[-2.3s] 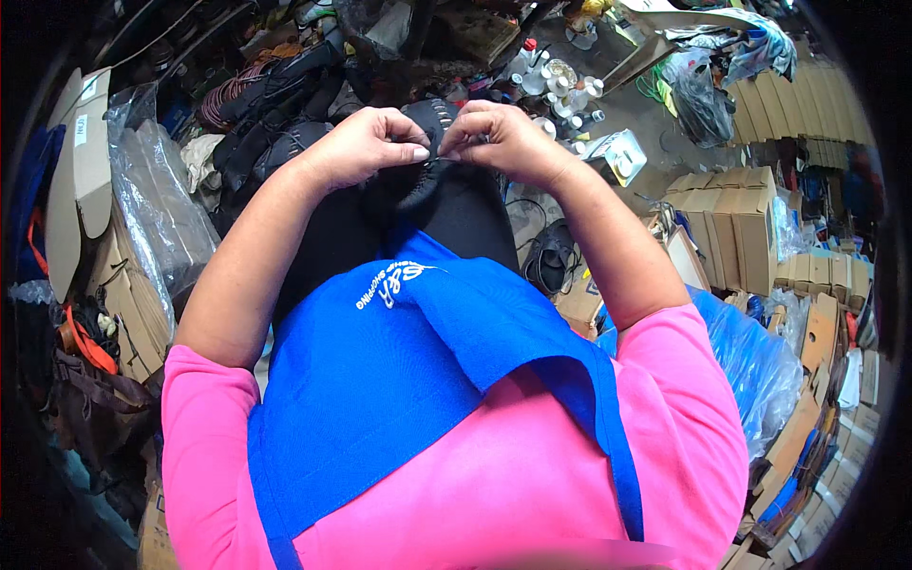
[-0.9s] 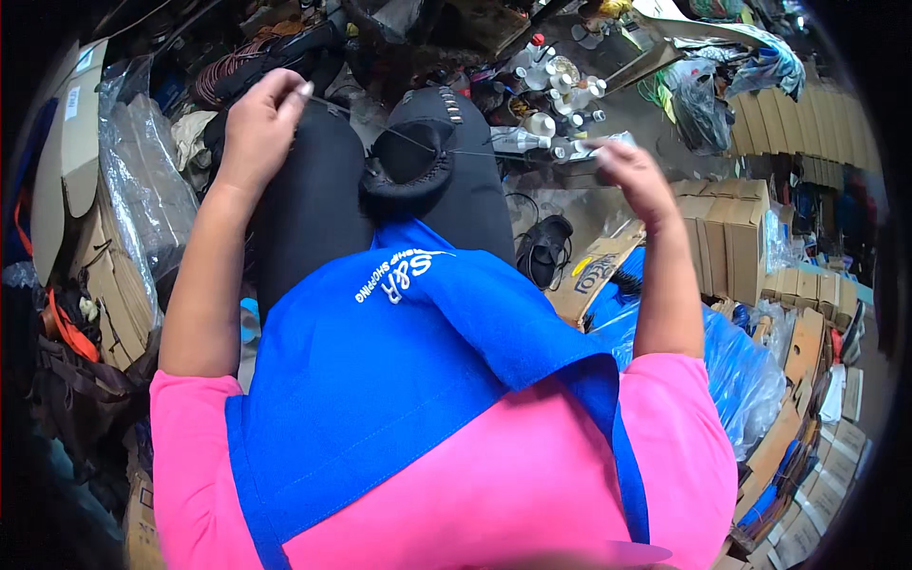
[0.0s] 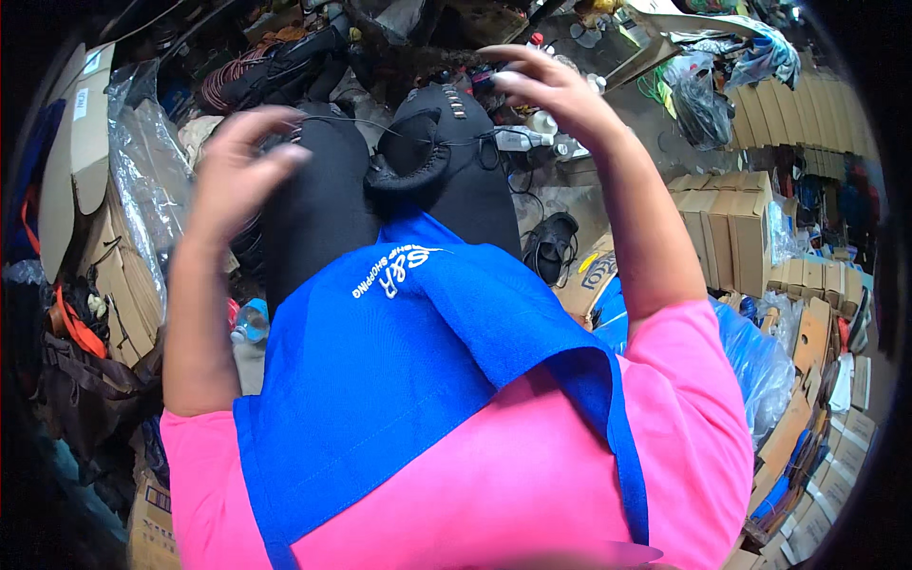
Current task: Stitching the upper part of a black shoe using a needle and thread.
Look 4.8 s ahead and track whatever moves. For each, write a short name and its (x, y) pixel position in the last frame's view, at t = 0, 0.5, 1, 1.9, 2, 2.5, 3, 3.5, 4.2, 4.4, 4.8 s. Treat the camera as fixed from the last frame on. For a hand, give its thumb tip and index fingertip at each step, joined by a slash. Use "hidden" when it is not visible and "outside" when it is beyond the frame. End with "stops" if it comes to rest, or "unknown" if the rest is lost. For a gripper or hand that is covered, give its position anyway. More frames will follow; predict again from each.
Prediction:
black leather shoe upper: (408, 157) (424, 164) (413, 168) (410, 176) (410, 175) (416, 174) stops
black stitching thread: (428, 141) (459, 172) (456, 171) (449, 169) (448, 168) (451, 159) (444, 160) (437, 160) (451, 169) stops
metal sewing needle: hidden hidden hidden hidden hidden hidden hidden (407, 171) (421, 160) (424, 161) (415, 165)
left hand: (296, 153)/(296, 116) (399, 203)/(409, 181) (429, 147)/(431, 134) (426, 156)/(441, 148) (425, 156)/(443, 148) (436, 155)/(451, 146) (428, 165)/(448, 152) (383, 175)/(391, 163) (392, 168)/(407, 154) (398, 167)/(412, 155) (393, 181)/(408, 161)
right hand: (498, 82)/(485, 58) (442, 159)/(462, 167) (440, 181)/(460, 193) (489, 178)/(469, 162) (484, 176)/(465, 159) (480, 170)/(464, 157) (457, 174)/(456, 163) (472, 200)/(449, 171) (475, 166)/(453, 159) (475, 171)/(451, 160) (466, 178)/(448, 155)

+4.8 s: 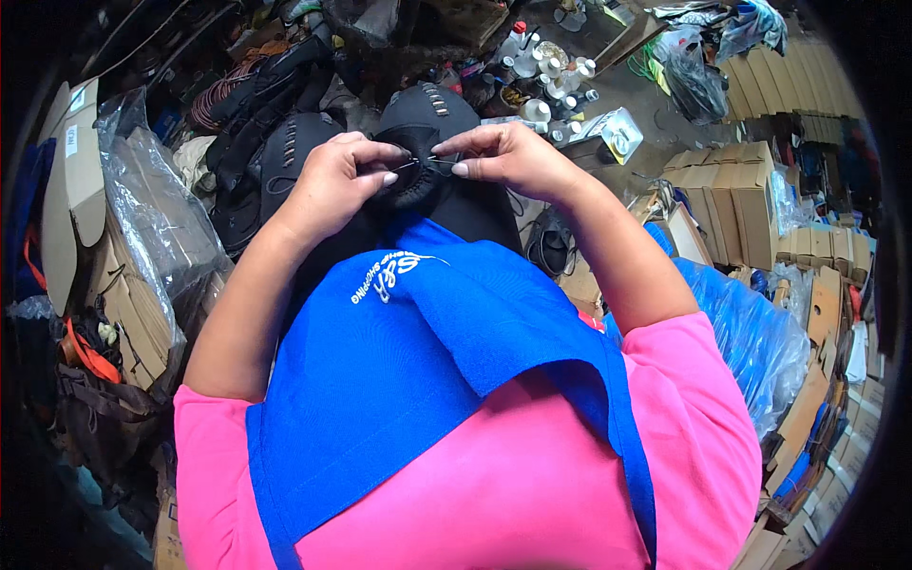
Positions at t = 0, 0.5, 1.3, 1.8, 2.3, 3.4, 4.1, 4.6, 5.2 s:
black leather shoe upper: (408, 168) (409, 174) (421, 167) (404, 166) (385, 172) (402, 172) (408, 176) (401, 176) (388, 170)
black stitching thread: (439, 165) (447, 158) (459, 148) (427, 154) (429, 147) (439, 158) hidden hidden (421, 159)
metal sewing needle: (405, 165) (435, 138) (484, 100) (477, 92) (466, 79) (435, 145) (433, 162) (388, 141) (321, 115)
metal sewing needle: hidden hidden hidden hidden (295, 165) (412, 132) (413, 125) (414, 120) (530, 160)
left hand: (384, 184)/(398, 162) (407, 164)/(404, 153) (401, 161)/(406, 150) (371, 178)/(378, 169) (343, 178)/(350, 170) (410, 157)/(411, 140) (413, 168)/(429, 156) (411, 161)/(419, 140) (258, 96)/(280, 129)
right hand: (457, 173)/(437, 152) (438, 167)/(443, 161) (498, 100)/(503, 87) (467, 156)/(456, 153) (508, 27)/(469, 43) (461, 140)/(451, 134) (469, 173)/(450, 162) (446, 169)/(436, 156) (547, 168)/(539, 159)

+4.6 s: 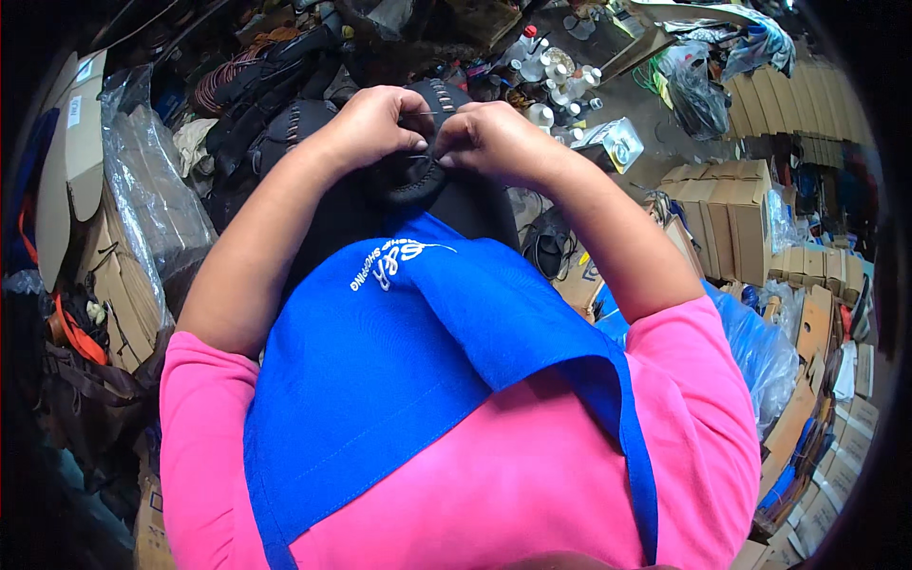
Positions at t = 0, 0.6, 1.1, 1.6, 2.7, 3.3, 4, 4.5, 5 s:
black stitching thread: hidden (430, 153) (404, 149) hidden (447, 151) (451, 150) (403, 148) (452, 155) (451, 153)
metal sewing needle: (398, 132) (335, 100) hidden hidden hidden hidden hidden (418, 150) (426, 148)
metal sewing needle: (423, 114) (535, 162) hidden hidden hidden hidden (433, 144) (436, 144) (440, 143)
left hand: (417, 154)/(427, 135) (273, 76)/(292, 110) (193, 89)/(219, 88) (436, 139)/(431, 132) (422, 142)/(437, 133) (428, 146)/(446, 136) (326, 118)/(354, 98) (385, 157)/(404, 142) (394, 152)/(412, 139)
right hand: (452, 165)/(443, 151) (551, 171)/(543, 162) (607, 162)/(590, 154) (461, 162)/(467, 154) (489, 160)/(469, 146) (484, 151)/(464, 141) (469, 169)/(453, 152) (473, 155)/(449, 147) (476, 155)/(448, 146)

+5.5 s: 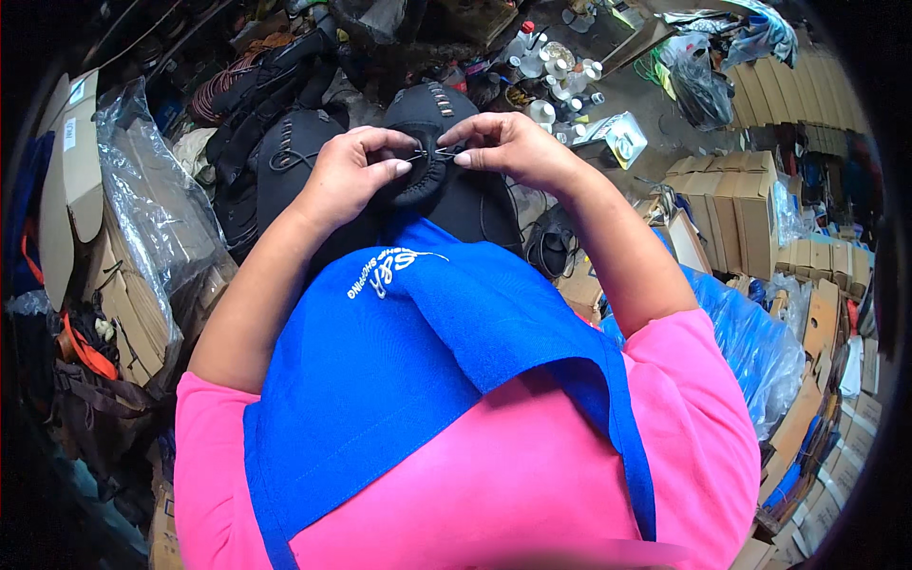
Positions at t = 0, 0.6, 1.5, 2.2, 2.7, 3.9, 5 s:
black leather shoe upper: (413, 170) (406, 165) (408, 170) (396, 158) (396, 158) (401, 172) (406, 174)
black stitching thread: (443, 154) (436, 159) hidden (444, 149) (418, 144) (447, 155) (424, 159)
metal sewing needle: (418, 155) (446, 147) hidden hidden (599, 173) (439, 147) (432, 155)
metal sewing needle: (440, 150) (402, 159) hidden hidden hidden hidden hidden
left hand: (402, 171)/(409, 149) (385, 173)/(381, 166) (393, 167)/(396, 158) (327, 185)/(352, 211) (192, 202)/(184, 182) (420, 151)/(424, 143) (416, 157)/(428, 143)
right hand: (459, 164)/(442, 147) (461, 148)/(465, 145) (465, 154)/(461, 150) (514, 28)/(472, 61) (610, 183)/(597, 173) (459, 146)/(452, 137) (461, 162)/(446, 154)

